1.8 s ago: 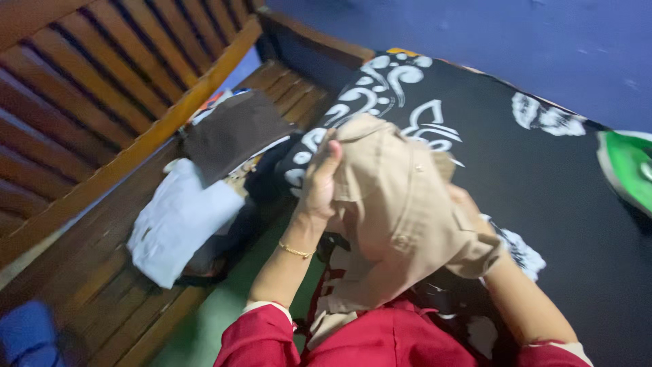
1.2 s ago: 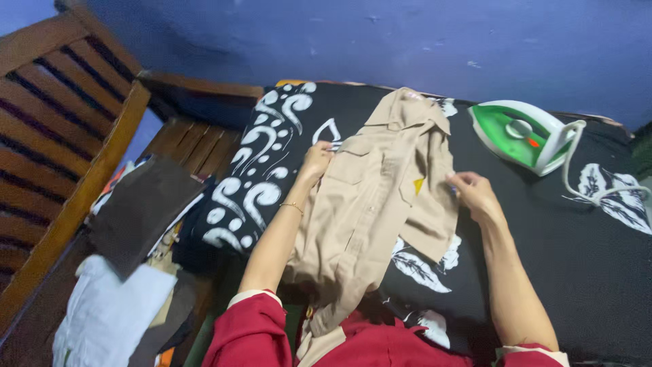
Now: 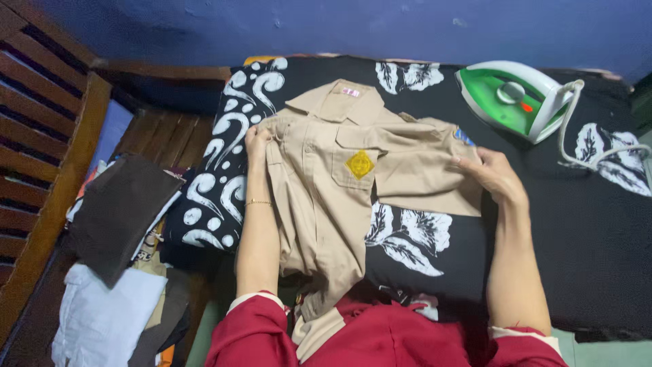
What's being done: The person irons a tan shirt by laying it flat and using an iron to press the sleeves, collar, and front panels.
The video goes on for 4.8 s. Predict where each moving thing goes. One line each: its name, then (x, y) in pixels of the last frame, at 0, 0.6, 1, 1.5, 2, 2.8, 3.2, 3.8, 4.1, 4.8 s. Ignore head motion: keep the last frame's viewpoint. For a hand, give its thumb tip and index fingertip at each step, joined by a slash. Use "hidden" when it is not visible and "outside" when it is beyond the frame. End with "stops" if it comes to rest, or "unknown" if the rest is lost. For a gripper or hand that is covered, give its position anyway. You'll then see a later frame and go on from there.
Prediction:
tan uniform shirt: (331, 173) (333, 170) (337, 178) (336, 179) (317, 172) (302, 172) (301, 171) (307, 186) stops
left hand: (268, 129)/(266, 121) (269, 124)/(274, 125) (285, 142)/(282, 128) (278, 150)/(274, 135) (244, 141)/(238, 128) (330, 203)/(343, 198) (329, 204)/(334, 201) (344, 152)/(350, 140) (349, 122)/(348, 113) (346, 127)/(344, 119)
right hand: (457, 163)/(460, 158) (474, 148)/(471, 141) (487, 167)/(487, 163) (486, 178)/(492, 173) (504, 155)/(528, 147) (442, 180)/(457, 175) (449, 179)/(453, 178) (448, 173)/(440, 167) (433, 175)/(434, 171) (563, 201)/(564, 200)

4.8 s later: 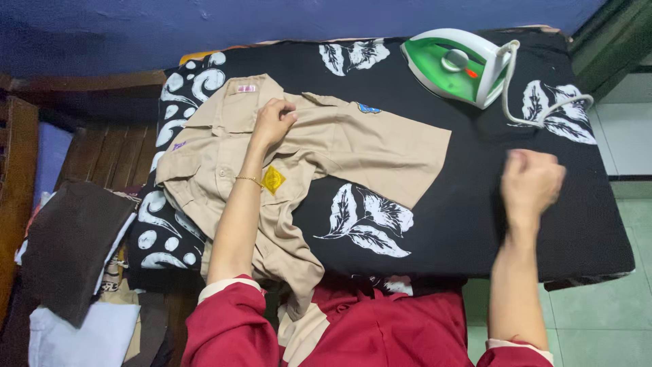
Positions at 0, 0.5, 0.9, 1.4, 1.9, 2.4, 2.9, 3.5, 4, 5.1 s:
tan uniform shirt: (265, 183) (263, 180) (266, 181) (265, 174) (267, 169) (269, 181) (272, 184) (274, 178) (272, 178) (262, 179)
green and white iron: (456, 66) (456, 66) (456, 66) (456, 66) (456, 66) (456, 66) (456, 66) (453, 73) (439, 132) (403, 174)
left hand: (295, 116)/(293, 108) (291, 109)/(288, 95) (282, 106)/(289, 93) (256, 81)/(246, 52) (295, 209)/(308, 204) (294, 224)/(305, 212) (264, 118)/(245, 105) (259, 110)/(249, 104) (261, 93)/(251, 77) (323, 99)/(317, 96)
right hand: (513, 158)/(514, 157) (468, 194)/(475, 189) (425, 155)/(448, 137) (407, 129)/(423, 123) (419, 133)/(433, 126) (426, 149)/(430, 135) (434, 90)/(446, 74) (437, 45)/(460, 34) (414, 116)/(433, 101) (374, 165)/(397, 152)

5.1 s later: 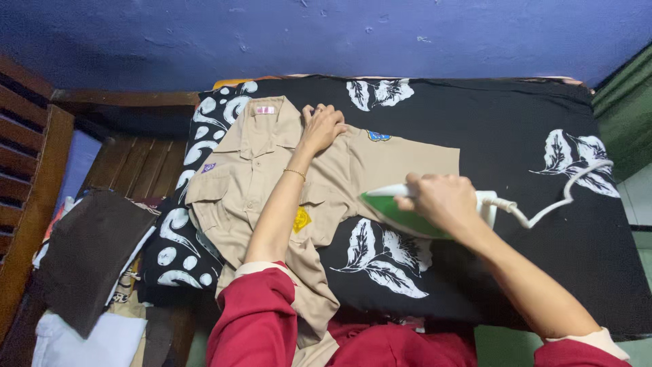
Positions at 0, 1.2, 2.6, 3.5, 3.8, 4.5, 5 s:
green and white iron: (426, 210) (348, 166) (346, 169) (446, 186) (410, 169) (358, 121) (382, 128)
left hand: (346, 126)/(341, 123) (274, 133)/(265, 132) (264, 148)/(256, 151) (269, 147)/(258, 143) (272, 146)/(262, 125) (271, 147)/(273, 134) (270, 146)/(272, 137)
right hand: (394, 196)/(418, 185) (321, 153)/(338, 144) (318, 157)/(336, 148) (417, 169)/(442, 162) (383, 156)/(409, 146) (334, 120)/(349, 100) (351, 116)/(374, 106)

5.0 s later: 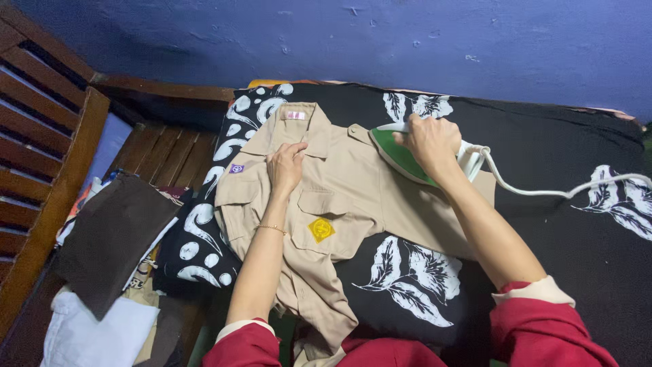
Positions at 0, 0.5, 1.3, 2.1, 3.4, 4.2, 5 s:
tan uniform shirt: (311, 211) (310, 213) (310, 213) (315, 211) (313, 209) (315, 220) (313, 239)
green and white iron: (423, 154) (417, 162) (370, 172) (491, 217) (477, 218) (570, 185) (570, 185)
left hand: (303, 155)/(305, 146) (300, 154)/(303, 146) (296, 151)/(300, 146) (340, 132)/(344, 122) (340, 133)/(339, 127) (326, 168)/(327, 158) (316, 216)/(327, 161)
right hand: (391, 137)/(415, 129) (385, 141)/(409, 136) (341, 153)/(360, 148) (452, 188)/(482, 188) (437, 193)/(463, 187) (447, 187)/(456, 162) (472, 237)/(467, 231)

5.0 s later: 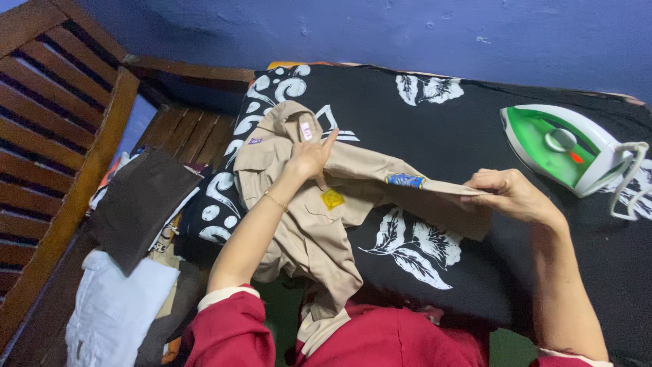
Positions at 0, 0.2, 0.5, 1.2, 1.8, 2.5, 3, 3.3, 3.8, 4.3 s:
tan uniform shirt: (318, 204) (314, 204) (320, 169) (334, 91) (344, 140) (349, 143) (345, 144) (344, 144) (344, 148) (340, 148)
green and white iron: (563, 147) (563, 147) (563, 147) (563, 147) (563, 147) (563, 147) (469, 159) (420, 167) (434, 150) (434, 144)
left hand: (322, 185)/(333, 132) (320, 159)/(322, 154) (310, 94)/(312, 92) (310, 31)/outside (331, 182)/(340, 148) (326, 189)/(327, 185) (336, 172)/(326, 158) (344, 145)/(329, 129) (324, 132)/(315, 129) (323, 136)/(314, 133)
right hand: (470, 200)/(465, 195) (476, 186)/(468, 172) (479, 135)/(474, 121) (531, 51)/(524, 23) (488, 172)/(481, 164) (533, 124)/(555, 115) (445, 147)/(470, 135) (390, 173)/(412, 154) (403, 153)/(427, 137) (409, 135)/(432, 125)

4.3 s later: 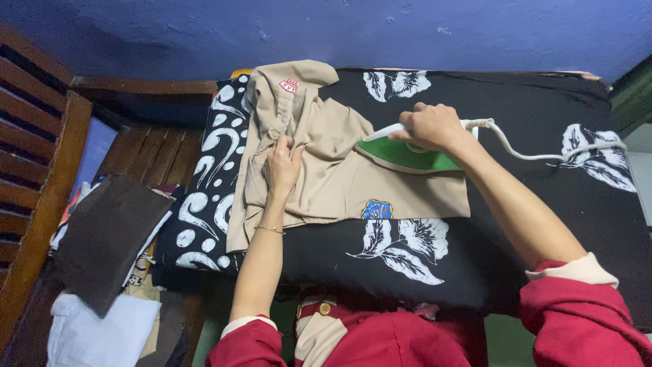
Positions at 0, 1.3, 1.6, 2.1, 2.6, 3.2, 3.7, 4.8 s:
green and white iron: (416, 148) (383, 203) (405, 200) (403, 200) (394, 204) (450, 164) (440, 162) (460, 143)
left hand: (302, 146)/(292, 144) (287, 137)/(277, 135) (276, 135)/(264, 132) (126, 162)/(104, 154) (131, 186)/(107, 174) (186, 147)/(164, 127) (303, 148)/(286, 141) (295, 149)/(284, 153)
right hand: (388, 138)/(409, 126) (351, 197)/(374, 185) (370, 192)/(396, 181) (365, 204)/(389, 189) (358, 210)/(379, 194) (414, 145)/(443, 143) (405, 145)/(432, 141) (427, 136)/(452, 123)

